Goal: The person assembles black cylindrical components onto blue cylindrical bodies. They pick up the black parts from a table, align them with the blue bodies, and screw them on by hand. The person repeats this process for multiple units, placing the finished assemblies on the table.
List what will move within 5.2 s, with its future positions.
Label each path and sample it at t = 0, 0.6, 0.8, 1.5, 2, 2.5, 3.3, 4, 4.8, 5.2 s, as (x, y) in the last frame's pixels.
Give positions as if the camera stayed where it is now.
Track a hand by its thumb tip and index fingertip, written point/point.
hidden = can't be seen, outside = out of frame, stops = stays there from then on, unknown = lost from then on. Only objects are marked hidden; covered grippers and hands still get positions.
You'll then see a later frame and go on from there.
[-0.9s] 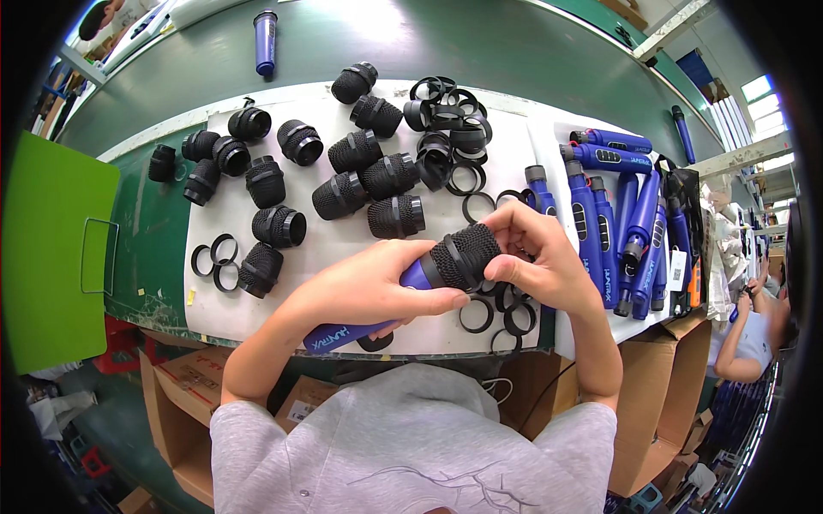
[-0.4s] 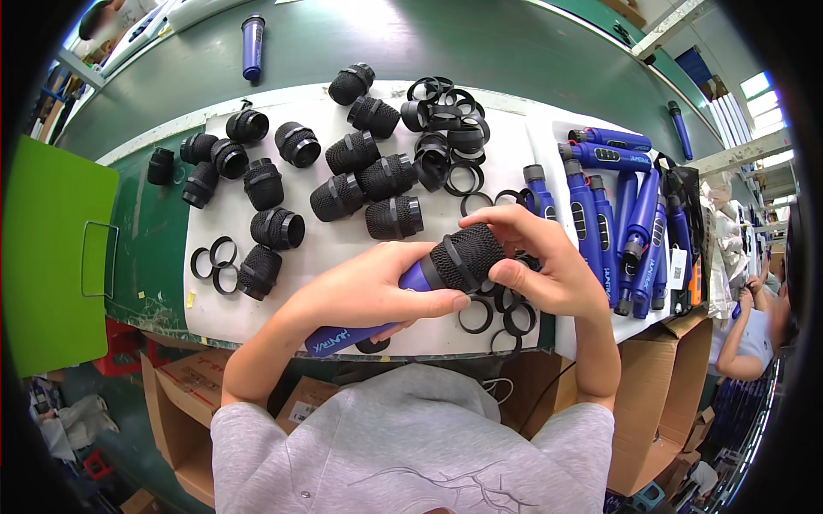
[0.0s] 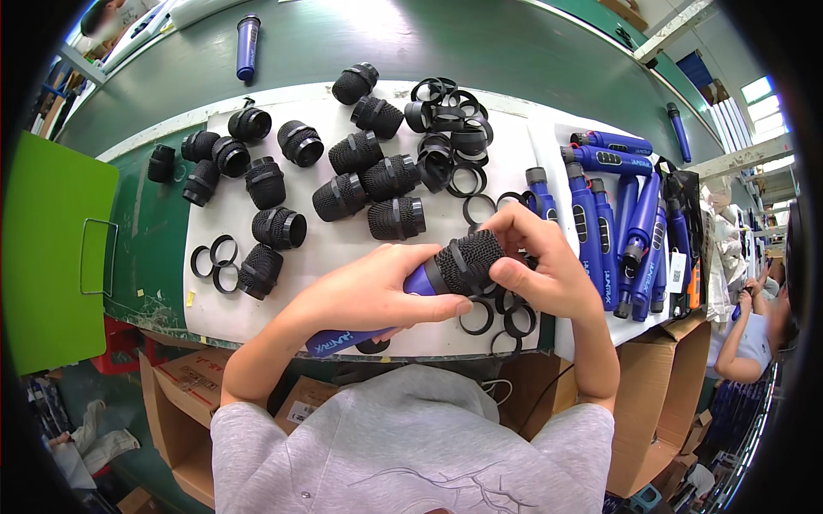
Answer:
blue microphone body: (378, 308) (376, 308) (376, 304) (376, 307) (374, 304) (377, 308) (395, 280) (431, 266) (449, 298) (411, 253)
black mesh microphone grille: (468, 262) (470, 258) (466, 257) (464, 258) (461, 253) (464, 258) (500, 229) (506, 253) (575, 326) (491, 210)
left hand: (468, 307)/(443, 299) (466, 308)/(441, 296) (459, 305)/(444, 289) (455, 305)/(439, 283) (460, 300)/(443, 282) (456, 305)/(438, 281) (457, 302)/(440, 273) (478, 296)/(472, 220) (468, 321)/(470, 250) (454, 298)/(428, 213)
right hand: (482, 270)/(483, 240) (496, 260)/(477, 224) (488, 262)/(472, 225) (474, 255)/(475, 238) (480, 265)/(470, 219) (469, 266)/(482, 238) (518, 248)/(509, 195) (514, 303)/(535, 198) (521, 399)/(568, 253) (473, 243)/(493, 191)

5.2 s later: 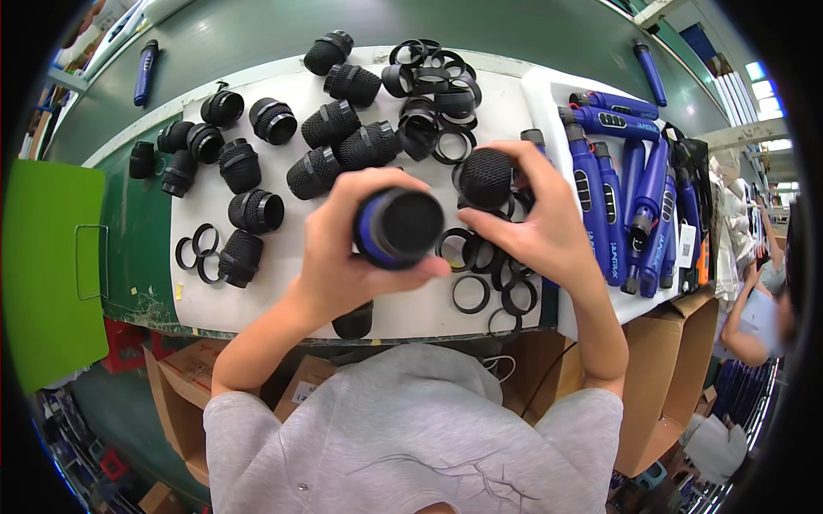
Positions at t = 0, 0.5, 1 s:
blue microphone body: (392, 229) (373, 185) (373, 182)
black mesh microphone grille: (485, 177) (442, 218) hidden
left hand: (444, 276)/(409, 182) (429, 208)/(381, 152) (426, 206)/(372, 142)
right hand: (466, 215)/(487, 157) (444, 229)/(442, 168) (403, 212)/(389, 174)

